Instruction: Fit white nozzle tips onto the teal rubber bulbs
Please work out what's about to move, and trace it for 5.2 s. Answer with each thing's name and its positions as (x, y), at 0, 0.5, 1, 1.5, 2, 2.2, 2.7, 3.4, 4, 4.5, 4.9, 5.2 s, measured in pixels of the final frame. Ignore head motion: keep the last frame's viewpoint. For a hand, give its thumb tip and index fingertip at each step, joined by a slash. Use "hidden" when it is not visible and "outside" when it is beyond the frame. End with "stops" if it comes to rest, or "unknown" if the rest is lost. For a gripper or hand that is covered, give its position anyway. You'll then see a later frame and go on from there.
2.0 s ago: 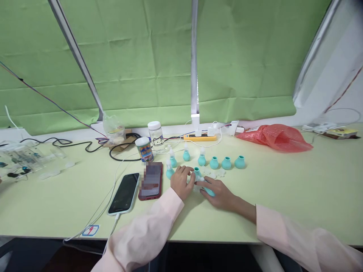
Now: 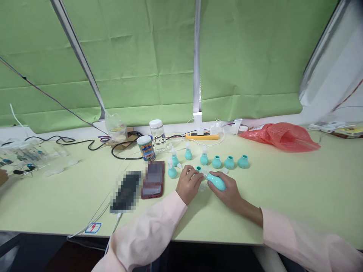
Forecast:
teal rubber bulb: (217, 182) (215, 183) (216, 181) (216, 180) (222, 172) (219, 176) (215, 191) (213, 191) (220, 167) (219, 182) (215, 179) (215, 179)
teal rubber bulb: (199, 172) (199, 172) (199, 172) (199, 172) (199, 172) (199, 172) (199, 172) (199, 172) (199, 172) (191, 166) stops
white nozzle tip: (205, 175) (204, 175) (204, 175) (204, 174) (210, 164) (206, 170) (203, 189) (202, 192) (207, 191) hidden hidden hidden
white nozzle tip: (204, 150) (204, 150) (204, 150) (204, 150) (204, 150) (204, 150) (204, 150) (204, 150) (204, 150) (204, 150) (204, 150) (203, 161)
left hand: (203, 177)/(204, 177) (199, 177)/(201, 178) (200, 177)/(201, 177) (200, 178)/(204, 175) (201, 179)/(204, 179) (198, 179)/(201, 179) (206, 184)/(201, 194) (204, 182)/(199, 194) (209, 197)/(205, 190) (200, 186)/(200, 182) (203, 185)/(200, 184) (203, 185)/(200, 184)
right hand: (211, 182)/(211, 175) (210, 183)/(209, 175) (208, 181)/(209, 176) (208, 180)/(209, 176) (216, 168)/(215, 169) (212, 175)/(212, 172) (205, 196)/(211, 190) (210, 200)/(213, 192) (217, 165)/(216, 160) (216, 178)/(216, 176) (213, 165)/(211, 154) (202, 158)/(201, 155)

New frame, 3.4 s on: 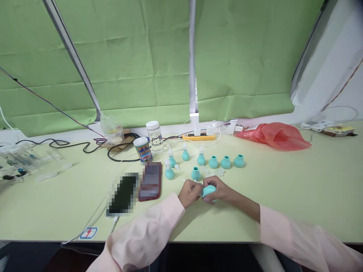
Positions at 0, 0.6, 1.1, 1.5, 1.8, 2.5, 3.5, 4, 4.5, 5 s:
teal rubber bulb: (209, 191) (216, 168) (215, 183) (211, 180) stops
teal rubber bulb: (201, 160) (201, 160) (201, 160) (201, 160) (201, 160) (207, 196) (203, 196) (210, 191) stops
teal rubber bulb: (196, 174) (196, 174) (187, 167) stops
white nozzle tip: (201, 151) (201, 151) (201, 151) (201, 151) (200, 162) (198, 191) (191, 191) (199, 176) (202, 174) (203, 175)
left hand: (201, 183)/(196, 195) (206, 198)/(202, 191) (197, 187)/(197, 183) (200, 186)/(197, 185) (200, 186)/(197, 185) (200, 177)/(194, 193) (192, 172)/(193, 174) (199, 180)/(198, 169) (199, 179)/(198, 172) (199, 176)/(202, 176)
right hand: (206, 201)/(210, 192) (213, 165)/(212, 161) (213, 178)/(212, 176) (209, 166)/(207, 155) (199, 159)/(198, 156) (205, 203)/(201, 206) (199, 199)/(195, 191) (207, 177)/(200, 190) (210, 175)/(202, 185) (208, 176)/(203, 185)

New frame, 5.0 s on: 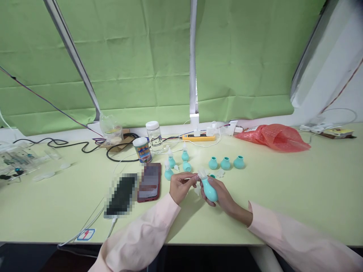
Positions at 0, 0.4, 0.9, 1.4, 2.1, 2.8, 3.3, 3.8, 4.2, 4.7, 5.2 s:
teal rubber bulb: (212, 180) (212, 180) (212, 180) (212, 180) (212, 180) (212, 180) (212, 180) (212, 181) (208, 162) (201, 161) (201, 162)
teal rubber bulb: (209, 190) (208, 191) (216, 187) (207, 194) (207, 204) (237, 167) (232, 171) stops
teal rubber bulb: (168, 174) (168, 174) (168, 174) (168, 174) (168, 174) (168, 174) (168, 174) (168, 173) (176, 173) (187, 174) (209, 188)
white nozzle tip: (202, 176) (202, 175) (206, 172) (195, 184) (182, 180) hidden hidden hidden hidden hidden hidden
white nozzle tip: (167, 165) (167, 165) (167, 165) (167, 165) (167, 165) (167, 165) (167, 165) (172, 165) (175, 166) (180, 166) (196, 184)
left hand: (198, 178)/(201, 177) (198, 178)/(199, 179) (194, 176)/(194, 178) (188, 173)/(192, 174) (190, 169)/(182, 186) (196, 183)/(199, 177) (198, 185)/(204, 178) (171, 163)/(170, 152) (172, 167)/(175, 155) (185, 167)/(182, 163) (196, 173)/(192, 188)
right hand: (208, 178)/(203, 186) (209, 181)/(204, 188) (213, 174)/(206, 185) (198, 194)/(202, 196) (200, 208)/(201, 209) (231, 168)/(232, 166) (229, 168)/(230, 162) (212, 185)/(208, 176) (210, 163)/(210, 158) (201, 159)/(199, 156) (202, 191)/(198, 186)

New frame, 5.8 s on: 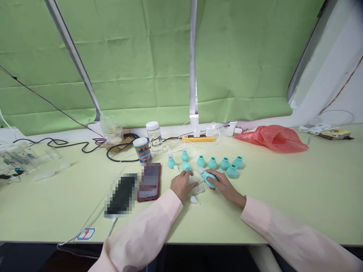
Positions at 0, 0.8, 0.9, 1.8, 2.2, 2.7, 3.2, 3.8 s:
teal rubber bulb: (209, 180) (209, 184) (209, 185) (213, 186) (208, 188) (207, 193) (225, 169) (242, 147)
white nozzle tip: (200, 171) (201, 177) (201, 177) (201, 174) (196, 184) (196, 192) hidden hidden
left hand: (197, 183)/(193, 177) (200, 179)/(201, 183) (199, 179)/(200, 185) (194, 178)/(194, 183) (192, 177)/(198, 183) (200, 185)/(192, 194) (197, 176)/(193, 181) (197, 182)/(202, 177)
right hand: (207, 177)/(203, 175) (204, 186)/(207, 181) (204, 186)/(208, 181) (210, 181)/(206, 179) (200, 192)/(203, 192) (200, 199)/(203, 203) (220, 173)/(217, 170) (242, 148)/(245, 142)

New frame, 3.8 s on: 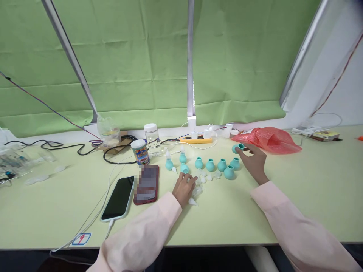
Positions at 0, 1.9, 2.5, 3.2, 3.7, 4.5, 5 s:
teal rubber bulb: (238, 149) (226, 158) stops
teal rubber bulb: (169, 165) (205, 195) (208, 183) stops
white nozzle tip: (168, 156) (191, 185) (194, 179) (199, 177) stops
left hand: (194, 183)/(199, 178) (192, 168)/(190, 184) (189, 172)/(192, 170) (197, 178)/(201, 178) (198, 180)/(201, 175) (198, 178)/(201, 173) (199, 179)/(201, 179)
right hand: (238, 149)/(241, 143) (202, 196)/(197, 186) (203, 185)/(201, 179) (208, 182)/(202, 179) stops

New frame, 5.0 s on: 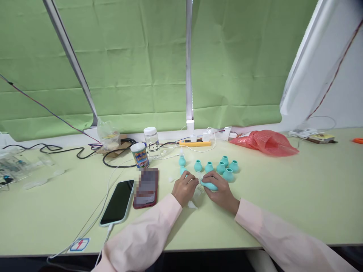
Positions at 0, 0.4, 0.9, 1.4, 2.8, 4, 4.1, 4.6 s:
teal rubber bulb: (209, 185) (210, 185) (210, 186) (211, 187) (206, 189) (206, 151) (207, 155) (207, 159)
white nozzle tip: (199, 180) (200, 180) (200, 180) (200, 181) (193, 187) hidden hidden hidden
left hand: (198, 182)/(200, 183) (198, 183)/(199, 184) (199, 182)/(200, 183) (197, 181)/(198, 183) (193, 177)/(194, 182) (192, 180)/(191, 176) (191, 180)/(190, 177) (193, 185)/(190, 178)
right hand: (207, 185)/(202, 182) (208, 186)/(202, 184) (209, 186)/(202, 184) (208, 187)/(202, 186) (200, 192)/(199, 185) (205, 151)/(206, 148) (206, 154)/(207, 151) (182, 158)/(181, 152)

